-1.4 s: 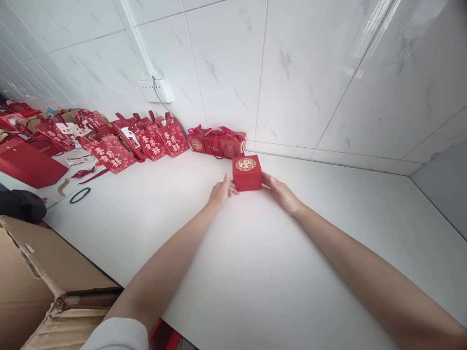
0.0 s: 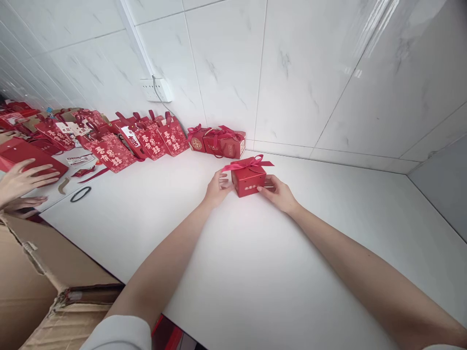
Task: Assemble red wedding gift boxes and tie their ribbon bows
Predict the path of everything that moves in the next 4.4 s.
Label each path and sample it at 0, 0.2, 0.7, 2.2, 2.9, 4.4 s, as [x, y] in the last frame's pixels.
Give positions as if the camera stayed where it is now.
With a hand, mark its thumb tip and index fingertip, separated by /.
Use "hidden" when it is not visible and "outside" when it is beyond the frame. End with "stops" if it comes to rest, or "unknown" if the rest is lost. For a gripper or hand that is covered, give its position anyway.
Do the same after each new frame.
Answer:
red gift box with ribbon bow: [248, 177] [242, 176] hidden [252, 193] [246, 195] [245, 178]
left hand: [235, 186]/[228, 172] [222, 173]/[223, 172] unknown
right hand: [260, 187]/[260, 181] [263, 183]/[262, 186] [272, 180]/[270, 168] [273, 175]/[272, 189] [271, 177]/[272, 190] [267, 181]/[261, 185]

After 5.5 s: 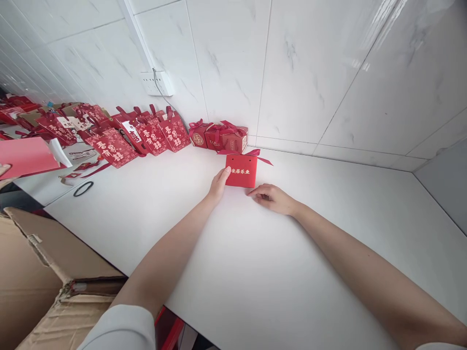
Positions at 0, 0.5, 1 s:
red gift box with ribbon bow: hidden [217, 155] [234, 184]

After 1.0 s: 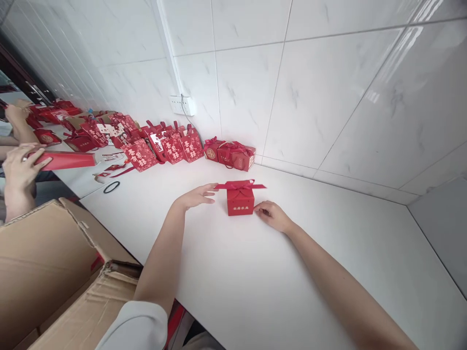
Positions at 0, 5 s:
red gift box with gold rope handles: [212, 150] [222, 169]
red gift box with bow and red cords: [226, 154] [243, 173]
red gift box with red loop handles: [244, 157] [264, 173]
right hand: [258, 211]/[253, 212] [276, 168]/[270, 169]

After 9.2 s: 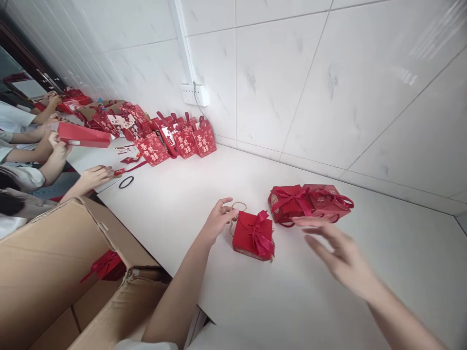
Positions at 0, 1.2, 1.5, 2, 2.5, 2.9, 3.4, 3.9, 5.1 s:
red gift box with gold rope handles: [253, 234] [256, 241] [261, 243] [258, 235] [262, 234] [261, 230] [259, 232] [259, 232] [253, 238]
left hand: [237, 209]/[235, 202] [196, 223]/[187, 234] [196, 224]/[187, 235] [210, 217]/[208, 209] [243, 216]/[250, 204] [253, 218]/[248, 202] [244, 215]/[242, 201] [246, 233]/[247, 226] [246, 230]/[247, 225]
right hand: [304, 235]/[297, 219] [334, 224]/[349, 245] [344, 228]/[361, 248] [323, 234]/[316, 227] [287, 228]/[276, 208] [281, 221]/[272, 204] [292, 228]/[291, 216] [280, 224]/[277, 226] [272, 259]/[276, 269]

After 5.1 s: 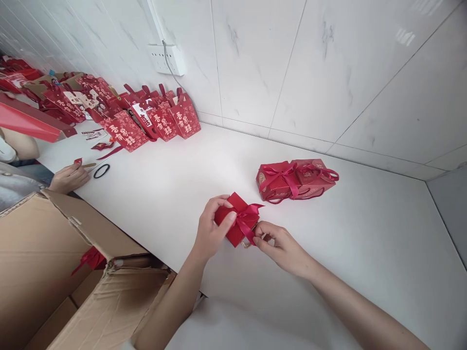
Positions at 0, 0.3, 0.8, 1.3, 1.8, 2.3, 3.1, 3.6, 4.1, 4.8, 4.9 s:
red gift box with gold rope handles: [237, 220] [238, 219] [239, 218] [243, 228] [244, 228] [246, 228] [248, 226] [243, 225] stops
left hand: [230, 212]/[232, 208] [236, 214]/[235, 215] [240, 214]/[238, 214] [246, 224]/[246, 225] [244, 225]/[244, 227] [243, 222]/[243, 225] [248, 218]/[244, 223] [221, 212]/[221, 211] [226, 221]/[222, 236] [224, 215]/[220, 230] [222, 213]/[218, 229]
right hand: [256, 237]/[261, 246] [259, 237]/[263, 246] [268, 219]/[270, 221] [248, 206]/[251, 210] [270, 221]/[279, 236] [261, 253]/[263, 273] [253, 258]/[254, 277] [284, 223]/[281, 233] [262, 216]/[271, 226] [263, 210]/[270, 224] [262, 211]/[267, 225]

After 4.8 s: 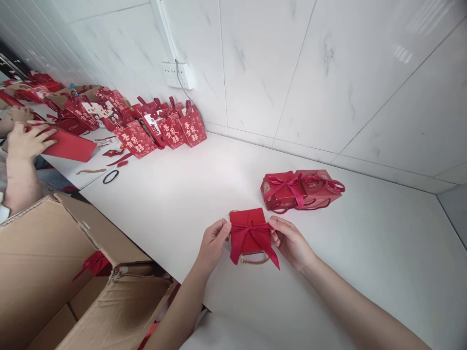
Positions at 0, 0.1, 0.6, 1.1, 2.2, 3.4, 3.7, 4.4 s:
red gift box with gold rope handles: [249, 233] [247, 233] [227, 228] [231, 232] [251, 227] [216, 212] [178, 208] [215, 246]
left hand: [230, 222]/[226, 238] [228, 221]/[223, 237] [200, 214]/[207, 227] [210, 222]/[206, 237] [234, 211]/[230, 225] [207, 229]/[205, 199] [145, 213]/[166, 195] unknown
right hand: [270, 219]/[277, 234] [269, 220]/[274, 235] [261, 216]/[257, 229] [255, 222]/[260, 234] [272, 221]/[278, 233] [244, 243]/[245, 202] [246, 236]/[240, 220] [248, 234]/[242, 231]

